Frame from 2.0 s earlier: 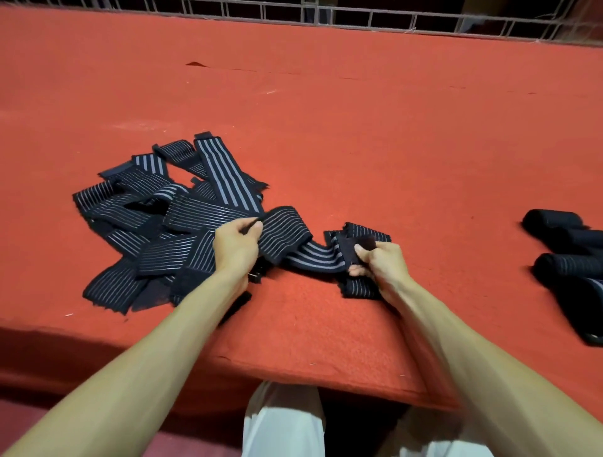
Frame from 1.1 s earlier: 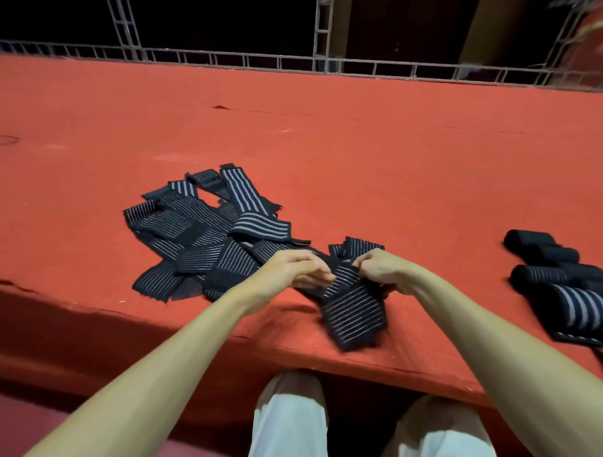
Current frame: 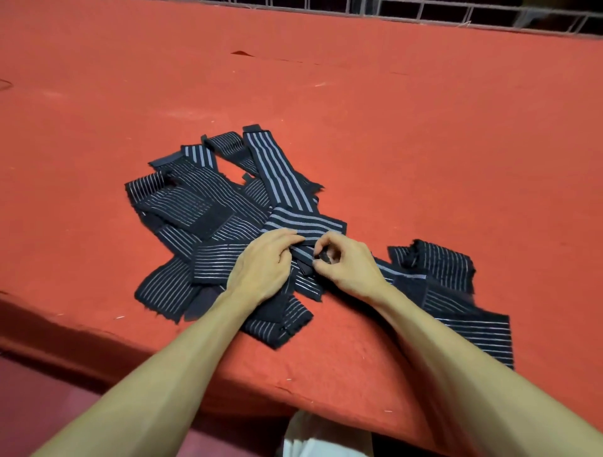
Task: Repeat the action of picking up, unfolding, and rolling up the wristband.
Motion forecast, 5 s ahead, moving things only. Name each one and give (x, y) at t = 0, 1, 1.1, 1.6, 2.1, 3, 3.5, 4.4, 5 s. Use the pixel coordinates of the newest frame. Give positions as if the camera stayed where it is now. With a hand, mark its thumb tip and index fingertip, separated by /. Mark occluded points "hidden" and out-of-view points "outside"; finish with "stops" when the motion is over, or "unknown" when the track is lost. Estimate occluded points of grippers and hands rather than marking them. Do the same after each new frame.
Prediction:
black wristband with thin white stripes: (433, 303) outside outside outside outside (547, 376) (551, 395) stops
black wristband with thin white stripes: (435, 266) (435, 266) (435, 266) (435, 266) (435, 266) (435, 266) (435, 266) (441, 296) (441, 298)
black wrist wrap with wide grey stripes: (306, 234) (351, 284) stops
left hand: (283, 246)/(301, 235) (538, 316)/(549, 290) (522, 327)/(526, 321) (454, 350)/(455, 345) outside (537, 331)/(516, 338) (543, 333)/(553, 331) (414, 269)/(415, 269) (431, 287)/(431, 273)
right hand: (315, 262)/(319, 255) outside outside outside outside (553, 245)/(556, 244) (532, 257)/(534, 248) (452, 298)/(455, 305) (439, 278)/(436, 274)

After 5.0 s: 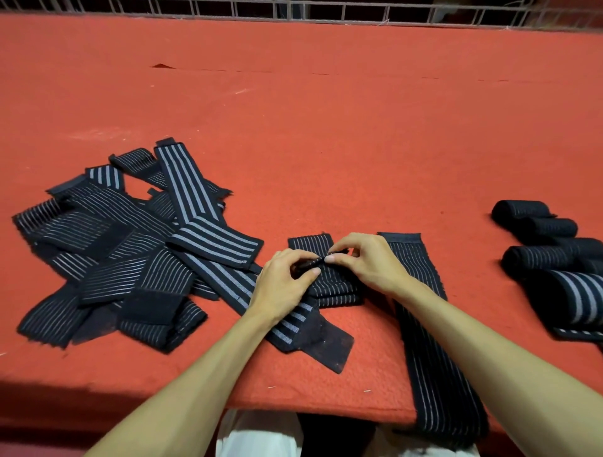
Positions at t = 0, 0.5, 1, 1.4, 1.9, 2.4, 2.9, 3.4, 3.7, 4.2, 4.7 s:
black wristband with thin white stripes: (432, 339) (432, 339) (432, 339) (432, 339) (432, 339) (432, 339) (432, 339) (416, 330) (456, 318) (500, 364) (390, 360)
black wristband with thin white stripes: (325, 275) (352, 239) (483, 168) (456, 399) (370, 325) (360, 331) (352, 358) stops
left hand: (319, 267)/(319, 254) (346, 262)/(339, 244) (435, 179)/(452, 166) (455, 298)/(461, 277) (361, 307)/(366, 302) (357, 294)/(344, 261) (412, 291)/(414, 289) (411, 295)/(411, 282) (448, 309)/(420, 273) (500, 369)/(500, 341) (407, 367)/(395, 344)
right hand: (325, 258)/(325, 255) (372, 172)/(371, 192) outside/(533, 14) (472, 113)/(442, 115) (384, 218)/(388, 215) (374, 232)/(377, 228) (437, 255)/(433, 264) (409, 237)/(417, 236) (481, 203)/(492, 204) (476, 204)/(476, 208) (394, 263)/(394, 259)

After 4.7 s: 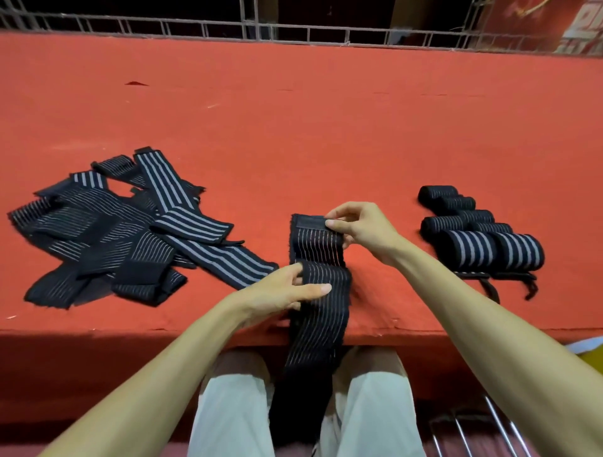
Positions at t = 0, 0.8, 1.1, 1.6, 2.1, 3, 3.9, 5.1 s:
black wristband with thin white stripes: (322, 287) (313, 291) (314, 289) (313, 276) (329, 233) (337, 270) (355, 262) (326, 279)
black wristband with thin white stripes: (303, 363) (315, 289) (316, 287) (315, 275) (329, 237) (320, 302) (320, 306) (327, 276)
left hand: (331, 287)/(328, 280) (295, 213)/(297, 210) (294, 214)/(295, 210) (315, 201)/(315, 196) (337, 108)/(345, 106) (286, 275)/(307, 255) (335, 238)/(353, 208) (312, 228)/(316, 218)
right hand: (328, 225)/(327, 222) (315, 215)/(318, 216) (314, 218)/(318, 215) (330, 201)/(335, 196) (365, 110)/(365, 99) (370, 193)/(364, 198) (369, 153)/(358, 154) (332, 226)/(331, 221)

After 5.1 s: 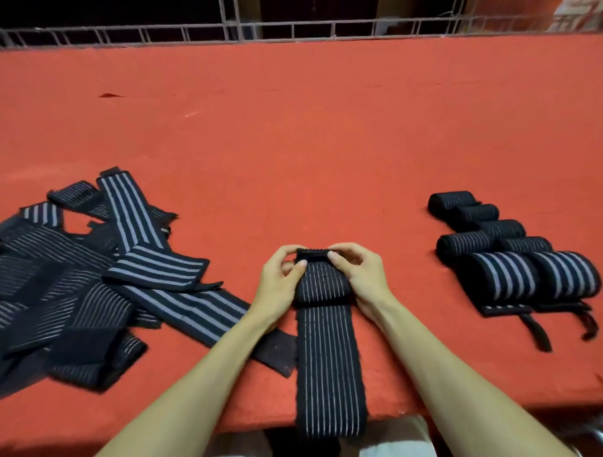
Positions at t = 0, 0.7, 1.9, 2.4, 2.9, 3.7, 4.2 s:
black wristband with thin white stripes: (326, 325) (326, 325) (325, 329) (323, 327) (321, 331) (325, 343) (326, 337)
black wristband with thin white stripes: (326, 325) (326, 325) (325, 329) (323, 327) (321, 331) (325, 343) (326, 337)
left hand: (304, 261)/(308, 249) (302, 261)/(307, 247) (313, 264)/(320, 253) (307, 255)/(311, 250) (302, 267)/(312, 261) (302, 264)/(308, 266) (309, 267)/(316, 267)
right hand: (328, 256)/(327, 251) (326, 252)/(322, 247) (327, 245)/(320, 260) (317, 267)/(324, 252) (319, 255)/(312, 262) (326, 289)/(332, 270) (333, 272)/(327, 275)

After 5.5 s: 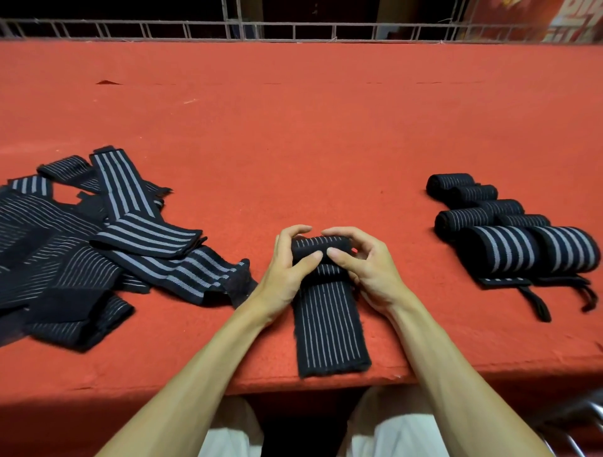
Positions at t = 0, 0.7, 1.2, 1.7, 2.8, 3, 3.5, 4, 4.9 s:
black wristband with thin white stripes: (326, 300) (318, 272) (324, 280) (335, 273) (333, 258) (334, 254) (364, 211) (434, 190) (440, 206)
black wristband with thin white stripes: (326, 300) (318, 272) (324, 280) (335, 273) (333, 256) (334, 252) (364, 211) (434, 190) (440, 206)
left hand: (325, 254)/(317, 227) (291, 223)/(287, 223) (310, 244)/(302, 227) (337, 245)/(322, 223) (331, 248)/(322, 226) (330, 251)/(317, 225) (353, 221)/(345, 198) (421, 199)/(416, 189) (262, 227)/(276, 218)
right hand: (327, 251)/(323, 235) (319, 267)/(328, 222) (329, 271)/(334, 233) (341, 245)/(335, 230) (343, 257)/(346, 236) (343, 259)/(350, 230) (376, 225)/(377, 195) (478, 170)/(474, 159) (325, 218)/(321, 213)

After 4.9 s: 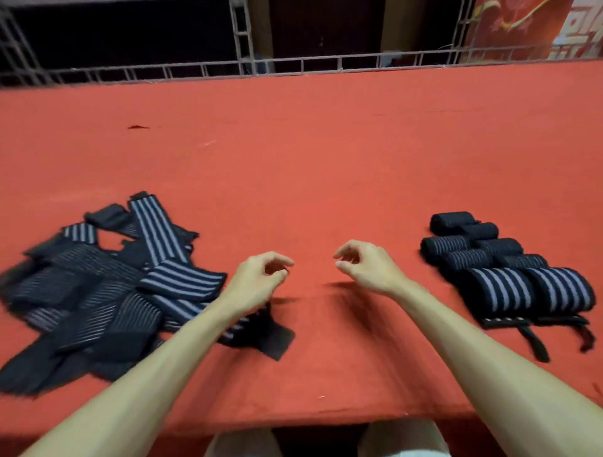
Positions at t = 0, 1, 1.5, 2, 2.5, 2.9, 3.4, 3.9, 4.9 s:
black wrist wrap with wide grey stripes: (193, 302) (292, 305) (325, 300) (343, 225) (369, 231) (329, 227) (299, 270) (294, 294) (292, 314)
left hand: (284, 275)/(296, 268) (245, 305)/(251, 285) (277, 281)/(272, 279) (331, 281)/(325, 253) (341, 281)/(341, 272) (308, 233)/(316, 232) (273, 280)/(281, 283) (273, 296)/(279, 300) (275, 367)/(256, 361)
right hand: (338, 264)/(335, 259) (306, 300)/(312, 299) (351, 274)/(352, 275) (367, 182)/(363, 158) (428, 65)/(432, 108) (393, 124)/(390, 112) (312, 198)/(304, 190) (295, 240)/(295, 248) (300, 318)/(307, 308)

